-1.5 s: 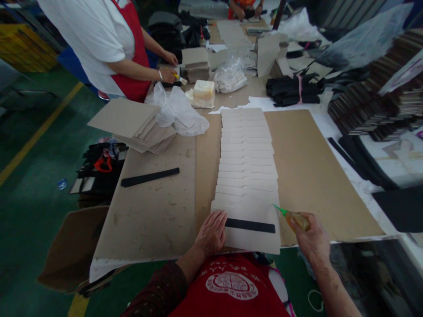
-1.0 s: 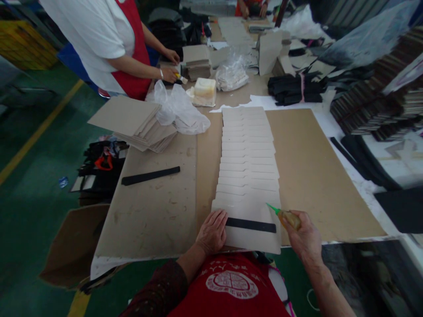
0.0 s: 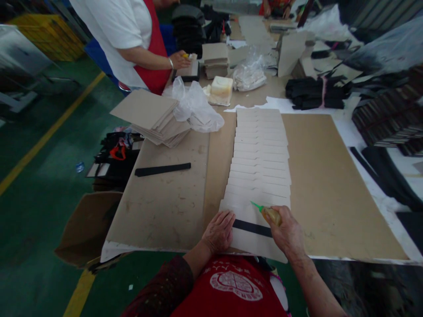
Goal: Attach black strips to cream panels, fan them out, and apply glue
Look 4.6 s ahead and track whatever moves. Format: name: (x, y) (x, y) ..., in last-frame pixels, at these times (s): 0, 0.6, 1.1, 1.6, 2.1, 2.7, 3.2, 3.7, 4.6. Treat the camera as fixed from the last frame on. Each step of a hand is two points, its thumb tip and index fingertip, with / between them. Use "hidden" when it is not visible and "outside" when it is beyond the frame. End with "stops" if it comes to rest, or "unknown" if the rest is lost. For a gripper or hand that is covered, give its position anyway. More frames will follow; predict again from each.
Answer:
glue bottle with green nozzle: (270, 214) (246, 207) (256, 209) (264, 211) (282, 218) (307, 220) (311, 216) (300, 213) (280, 206)
right hand: (268, 214)/(271, 210) (245, 206)/(246, 204) (255, 209)/(256, 205) (261, 211)/(263, 207) (278, 216)/(283, 213) (303, 218)/(310, 218) (306, 214)/(311, 214) (297, 211)/(302, 210) (277, 205)/(280, 202)

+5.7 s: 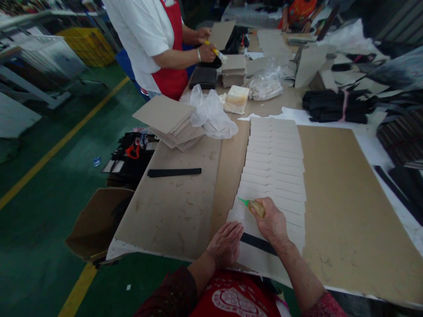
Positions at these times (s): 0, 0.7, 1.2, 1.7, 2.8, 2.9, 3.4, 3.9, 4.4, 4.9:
glue bottle with green nozzle: (256, 208) (272, 213) (301, 227) (322, 237) (325, 222) (326, 222) (310, 217) (292, 209) (274, 205) (259, 199)
right hand: (254, 206)/(255, 205) (270, 212)/(273, 210) (296, 224)/(301, 221) (317, 234)/(321, 233) (322, 220)/(327, 219) (322, 219)/(326, 219) (306, 213)/(310, 212) (290, 208)/(292, 206) (272, 203)/(274, 201) (257, 198)/(258, 197)

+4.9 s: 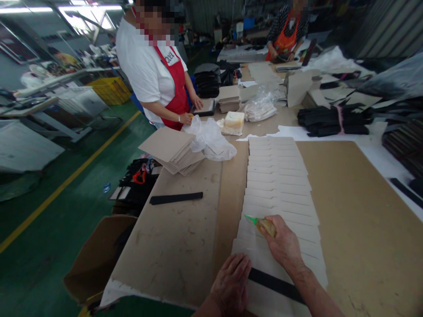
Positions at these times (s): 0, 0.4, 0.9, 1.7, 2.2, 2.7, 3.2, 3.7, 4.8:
glue bottle with green nozzle: (265, 226) (274, 228) (307, 242) (313, 244) (352, 253) (341, 240) (332, 235) (325, 232) (309, 226)
left hand: (244, 285)/(254, 264) (245, 285)/(253, 263) (245, 283)/(253, 262) (242, 279)/(253, 262) (228, 235)/(236, 221) (234, 228)/(243, 219) (236, 229)/(244, 218) stops
right hand: (262, 225)/(264, 223) (272, 227)/(273, 224) (302, 239)/(307, 236) (308, 242)/(311, 238) (347, 249)/(353, 249) (336, 239)/(342, 237) (327, 233)/(332, 231) (319, 229)/(325, 228) (303, 224)/(309, 222)

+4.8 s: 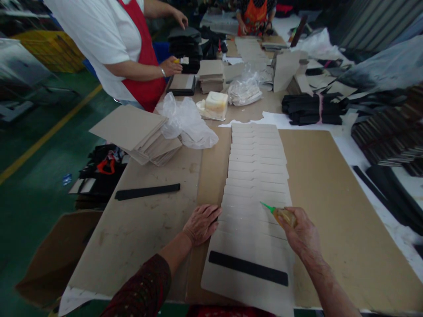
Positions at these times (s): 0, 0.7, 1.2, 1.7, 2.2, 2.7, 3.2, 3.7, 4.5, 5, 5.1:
glue bottle with green nozzle: (284, 216) (265, 211) (244, 207) (261, 211) (256, 212) (306, 224) (306, 225) (312, 214) (301, 209) (288, 206) (285, 206)
right hand: (278, 214)/(284, 211) (260, 210)/(265, 206) (242, 206)/(244, 202) (256, 209)/(261, 205) (252, 211)/(257, 206) (302, 220)/(310, 219) (300, 223)/(308, 221) (307, 211)/(314, 210) (296, 207)/(301, 206) (286, 205)/(290, 203) (282, 204)/(287, 202)

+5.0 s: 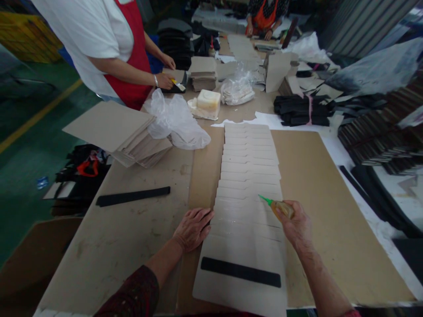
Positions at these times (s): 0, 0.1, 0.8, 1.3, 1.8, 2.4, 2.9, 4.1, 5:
glue bottle with green nozzle: (281, 208) (278, 208) (259, 204) (245, 201) (240, 200) (273, 204) (264, 198) (246, 191) (263, 191)
left hand: (209, 227)/(216, 212) (209, 227)/(216, 212) (209, 229)/(216, 214) (210, 229)/(216, 214) (210, 229)/(216, 214) (208, 228)/(215, 212) (205, 219)/(211, 206) (214, 203)/(219, 197) (213, 203)/(220, 196)
right hand: (278, 207)/(283, 205) (275, 206)/(279, 204) (257, 203)/(261, 199) (241, 200)/(245, 196) (238, 200)/(241, 195) (270, 203)/(273, 199) (259, 196)/(263, 193) (243, 190)/(246, 188) (260, 189)/(264, 188)

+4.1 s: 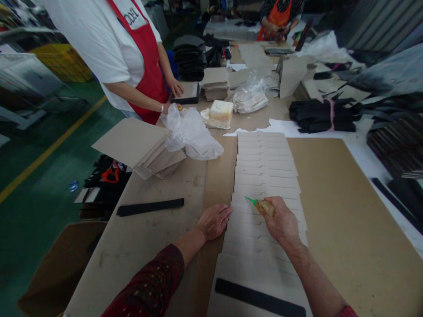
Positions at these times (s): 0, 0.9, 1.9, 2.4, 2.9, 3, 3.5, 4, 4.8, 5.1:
glue bottle with green nozzle: (264, 207) (283, 208) (312, 215) (311, 214) (321, 216) (325, 217) (308, 214) (279, 210) (319, 204) (314, 202)
right hand: (261, 206)/(264, 204) (280, 206)/(283, 205) (306, 211)/(312, 209) (306, 212)/(311, 209) (316, 212)/(320, 211) (317, 212)/(322, 211) (304, 211)/(308, 209) (275, 208)/(278, 205) (314, 200)/(321, 201) (310, 199)/(315, 200)

